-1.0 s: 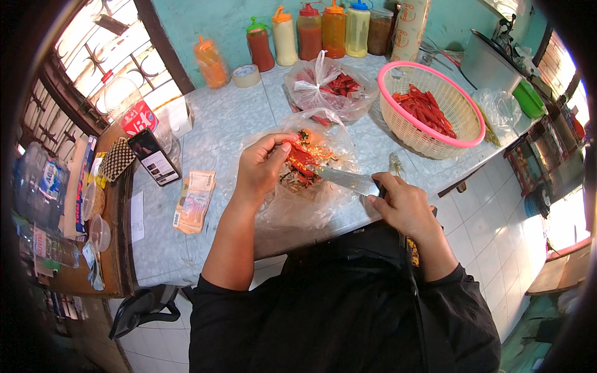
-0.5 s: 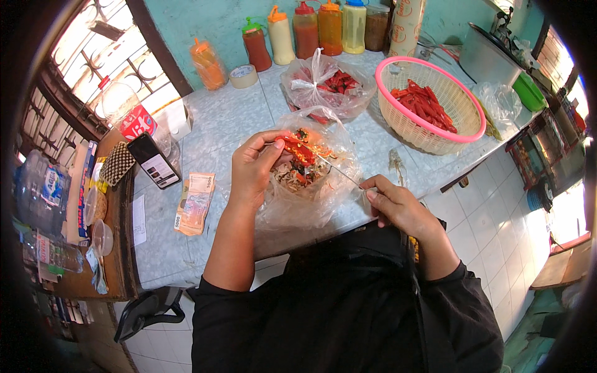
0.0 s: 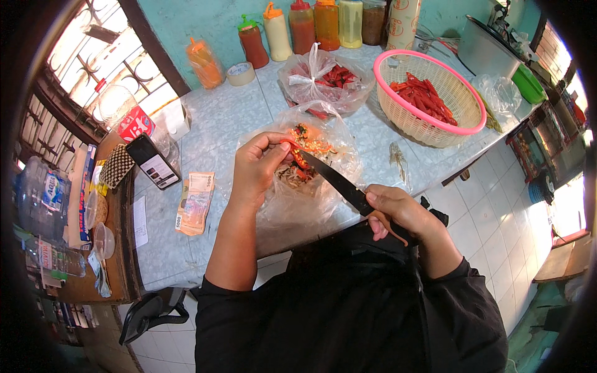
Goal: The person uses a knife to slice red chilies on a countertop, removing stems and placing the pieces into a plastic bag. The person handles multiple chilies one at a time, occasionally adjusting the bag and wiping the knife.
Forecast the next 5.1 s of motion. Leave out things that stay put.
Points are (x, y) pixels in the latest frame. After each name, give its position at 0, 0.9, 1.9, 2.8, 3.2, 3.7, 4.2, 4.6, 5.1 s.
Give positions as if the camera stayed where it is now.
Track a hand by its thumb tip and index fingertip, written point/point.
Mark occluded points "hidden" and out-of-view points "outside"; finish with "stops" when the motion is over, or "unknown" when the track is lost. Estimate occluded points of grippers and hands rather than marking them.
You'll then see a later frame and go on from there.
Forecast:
kitchen knife with black and orange handle: (353, 193) (353, 190) (356, 192) (359, 189) (355, 185) (352, 183) (349, 183) (335, 195) (335, 175)
split red chili: (298, 156) (298, 149) (301, 152) (299, 148) (297, 156) (295, 156) (280, 166) (277, 179) (280, 177)
left hand: (285, 142)/(291, 139) (283, 139)/(288, 134) (286, 141)/(293, 137) (283, 141)/(287, 137) (289, 148)/(288, 146) (286, 148)/(285, 145) (262, 162)/(258, 150) (258, 178)/(247, 171) (265, 181)/(258, 173)
right hand: (368, 193)/(368, 210) (370, 186)/(368, 204) (370, 189)/(370, 206) (371, 184)/(371, 201) (372, 186)/(373, 196) (369, 180)/(374, 196) (365, 178)/(369, 186) (351, 190)/(359, 198) (349, 180)/(355, 188)

